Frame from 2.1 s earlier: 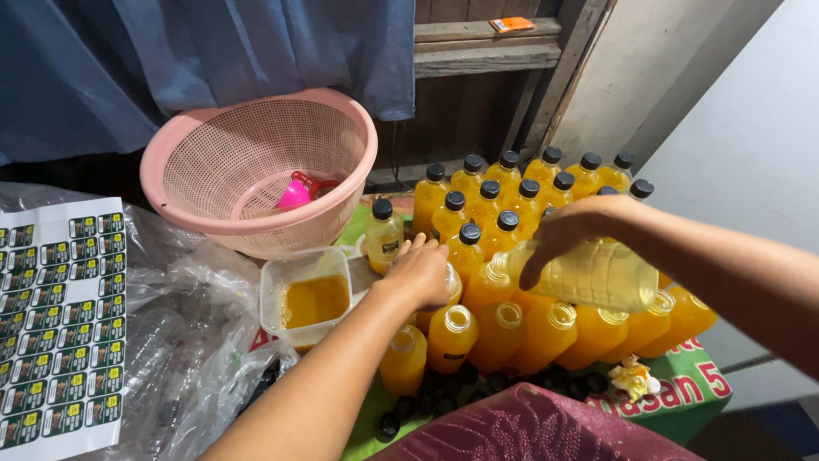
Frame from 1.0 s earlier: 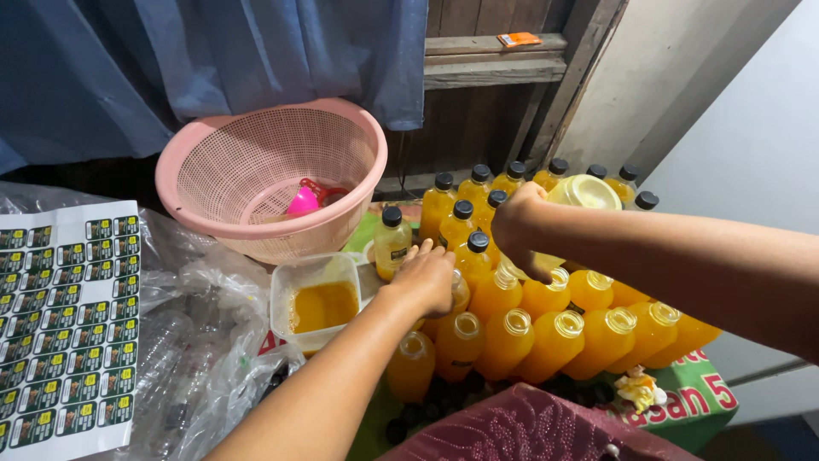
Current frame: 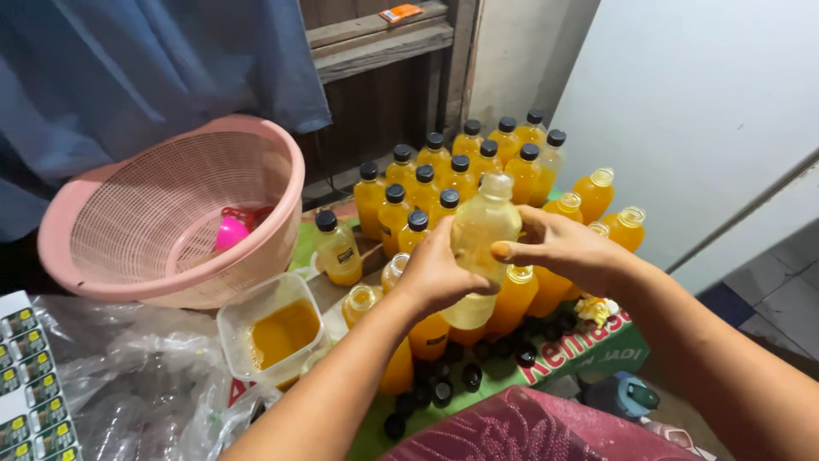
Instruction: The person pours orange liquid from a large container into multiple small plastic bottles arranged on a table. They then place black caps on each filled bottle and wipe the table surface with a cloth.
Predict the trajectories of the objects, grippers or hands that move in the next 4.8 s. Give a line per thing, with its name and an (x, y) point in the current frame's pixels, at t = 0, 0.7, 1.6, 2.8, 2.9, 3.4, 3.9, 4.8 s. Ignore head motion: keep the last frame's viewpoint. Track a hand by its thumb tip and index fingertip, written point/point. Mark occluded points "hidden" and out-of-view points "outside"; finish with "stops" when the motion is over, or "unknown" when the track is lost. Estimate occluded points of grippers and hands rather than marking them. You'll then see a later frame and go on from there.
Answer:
nearly empty clear plastic bottle: (482, 251) (556, 204) (564, 192) (573, 183) (588, 177) (607, 161) (613, 146) (538, 164)
open bottle full of orange juice: (561, 214) (626, 196) (618, 183) (620, 159) (633, 142) (662, 103) (647, 115) (572, 195)
left hand: (498, 285)/(473, 221) (583, 229)/(540, 187) (594, 212)/(545, 173) (595, 213)/(546, 165) (606, 209)/(565, 159) (625, 190)/(588, 139) (639, 173)/(592, 119) (571, 183)/(520, 137)
right hand: (501, 250)/(487, 228) (591, 215)/(592, 188) (583, 194)/(592, 181) (596, 167)/(596, 144) (611, 154)/(607, 127) (645, 128)/(651, 75) (637, 102)/(636, 90) (570, 191)/(581, 187)

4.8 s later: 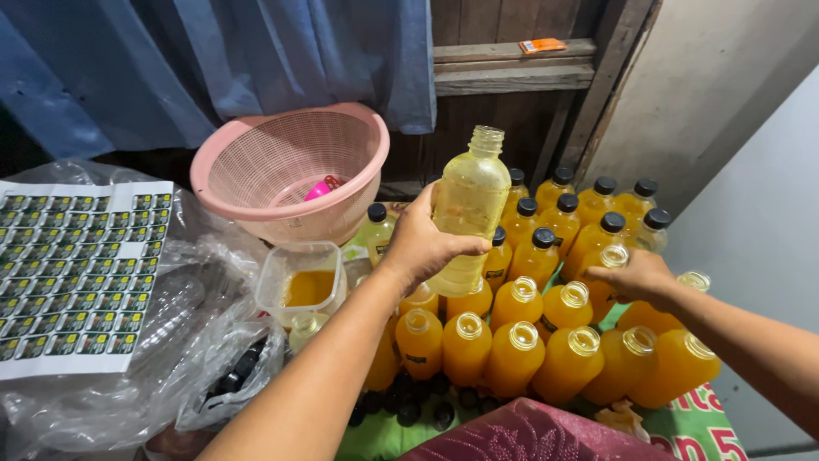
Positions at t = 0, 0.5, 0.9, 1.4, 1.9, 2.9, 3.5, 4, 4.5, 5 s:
nearly empty clear plastic bottle: (468, 215) (433, 215) (448, 224) (552, 249) (547, 252) (505, 217) (501, 223) (375, 211) (368, 253) (375, 270)
left hand: (487, 246)/(467, 185) (456, 243)/(432, 186) (465, 263)/(435, 194) (436, 258)/(431, 206) (391, 247)/(390, 211) (370, 249)/(368, 212) (345, 244)/(342, 210) (328, 248)/(326, 197) (284, 272)/(283, 236) (297, 287)/(301, 256)
right hand: (586, 272)/(611, 274) (593, 278)/(599, 276) (534, 236)/(535, 208) (519, 277)/(519, 205) (518, 284)/(487, 231) (449, 262)/(423, 238) (472, 258)/(456, 191) (344, 223)/(353, 167) (348, 276)/(356, 227) (352, 261)/(360, 228)

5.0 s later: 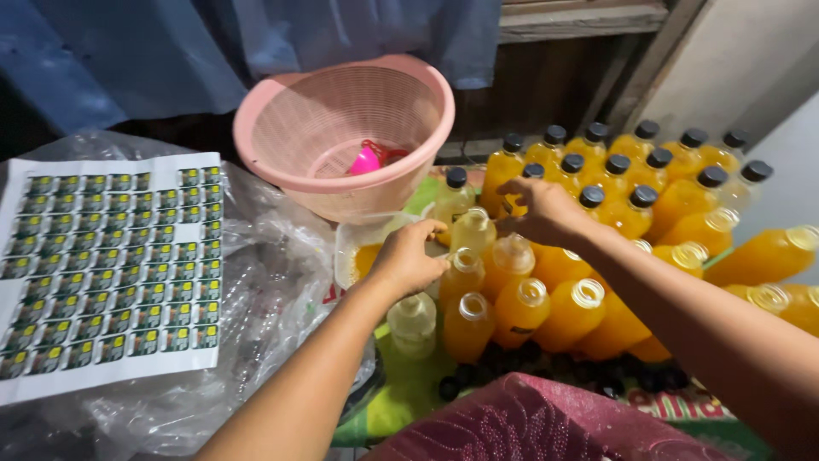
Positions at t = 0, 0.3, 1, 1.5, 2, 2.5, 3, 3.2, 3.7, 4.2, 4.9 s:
black bottle cap: hidden hidden (531, 335) (480, 310) (474, 308) (471, 304) (475, 307) stops
left hand: (447, 261)/(442, 227) (472, 268)/(478, 248) (479, 357)/(454, 291) (489, 349)/(465, 324) (497, 360)/(463, 326) (490, 361)/(448, 329) (485, 355)/(451, 325) (482, 359)/(452, 333) (479, 364)/(446, 334) (476, 364)/(444, 323) (518, 342)/(502, 311)
right hand: (501, 229)/(501, 191) (555, 363)/(551, 357) (525, 363)/(528, 338) (506, 338)/(478, 309) (493, 334)/(485, 317) (479, 338)/(474, 316) (485, 336)/(467, 314) (471, 340)/(479, 307) (463, 336)/(468, 313) (510, 413)/(508, 401) (554, 311)/(568, 283)

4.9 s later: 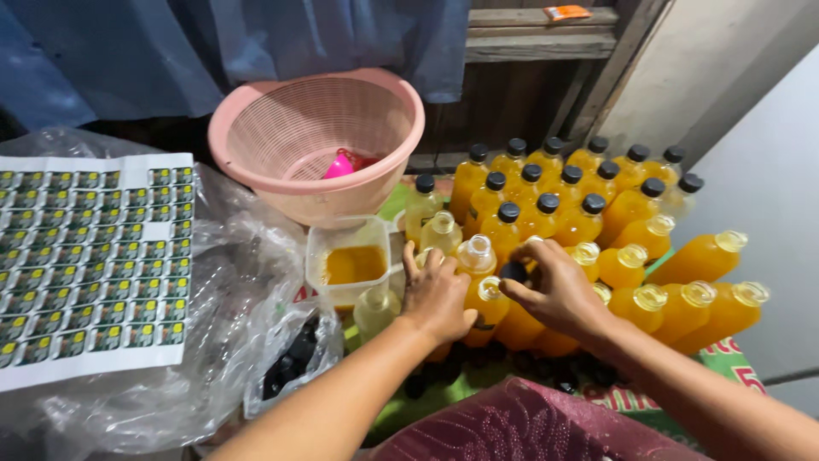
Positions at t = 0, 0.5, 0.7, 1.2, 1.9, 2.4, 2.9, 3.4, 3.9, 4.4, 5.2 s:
black bottle cap: (513, 273) (493, 286) (493, 280) (492, 287) stops
left hand: (476, 317)/(462, 290) (478, 308)/(468, 291) (472, 300)/(465, 293) (481, 306)/(469, 288) (474, 290)/(466, 283) (489, 320)/(472, 281) (514, 308)/(506, 256) (539, 318)/(525, 289) (537, 299)/(532, 294) (538, 304)/(531, 294) (547, 332)/(539, 287)
right hand: (506, 286)/(518, 261) (499, 295)/(491, 280) (484, 289)/(496, 269) (505, 294)/(480, 277) (491, 294)/(487, 271) (530, 363)/(531, 342) (532, 371)/(540, 335) (571, 297)/(559, 270) (558, 297)/(569, 280) (564, 298)/(560, 276) (588, 401)/(589, 394)

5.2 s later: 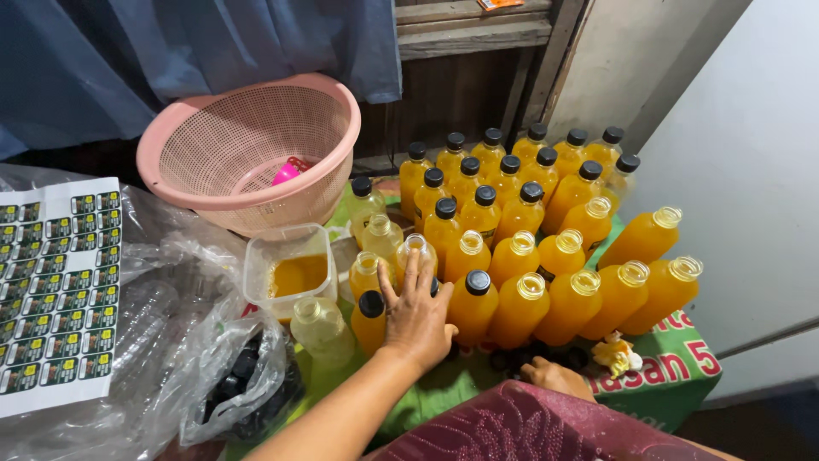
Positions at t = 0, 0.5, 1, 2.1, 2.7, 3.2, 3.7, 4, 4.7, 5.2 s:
black bottle cap: hidden (557, 319) (536, 283) (535, 276) (536, 284) stops
black bottle cap: hidden hidden hidden hidden hidden (551, 356) (601, 273) (599, 274) (611, 272) (610, 275)
left hand: (457, 332)/(447, 287) (523, 317)/(504, 272) (520, 317)/(498, 287) (503, 301)/(494, 289) (527, 315)/(520, 263) (554, 302)/(548, 252) (586, 308)/(562, 279) (586, 299)/(568, 280) (606, 294)/(586, 276) (606, 300)/(590, 276)
right hand: (523, 395)/(526, 388) (564, 338)/(556, 312) (544, 297)/(528, 272) (527, 290)/(535, 272) (539, 382)/(524, 354) (545, 367)/(543, 336) (602, 282)/(600, 252) (623, 281)/(588, 258) (622, 292)/(616, 252) (641, 329)/(634, 305)

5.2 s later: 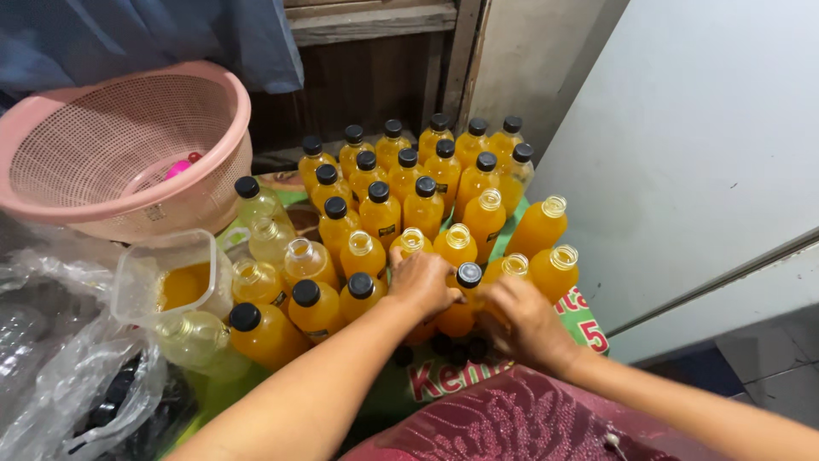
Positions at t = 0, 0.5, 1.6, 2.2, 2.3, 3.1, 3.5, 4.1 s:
left hand: (463, 298)/(453, 274) (484, 286)/(469, 254) (518, 288)/(496, 277) (508, 285)/(495, 278) (510, 285)/(498, 277) (509, 294)/(497, 281) (513, 292)/(496, 283) (507, 292)/(504, 262)
right hand: (489, 326)/(482, 303) (498, 371)/(488, 344) (524, 278)/(533, 246) (538, 273)/(521, 264) (538, 273)/(523, 263) (538, 276)/(520, 263) (530, 287)/(527, 253) (528, 320)/(529, 296)

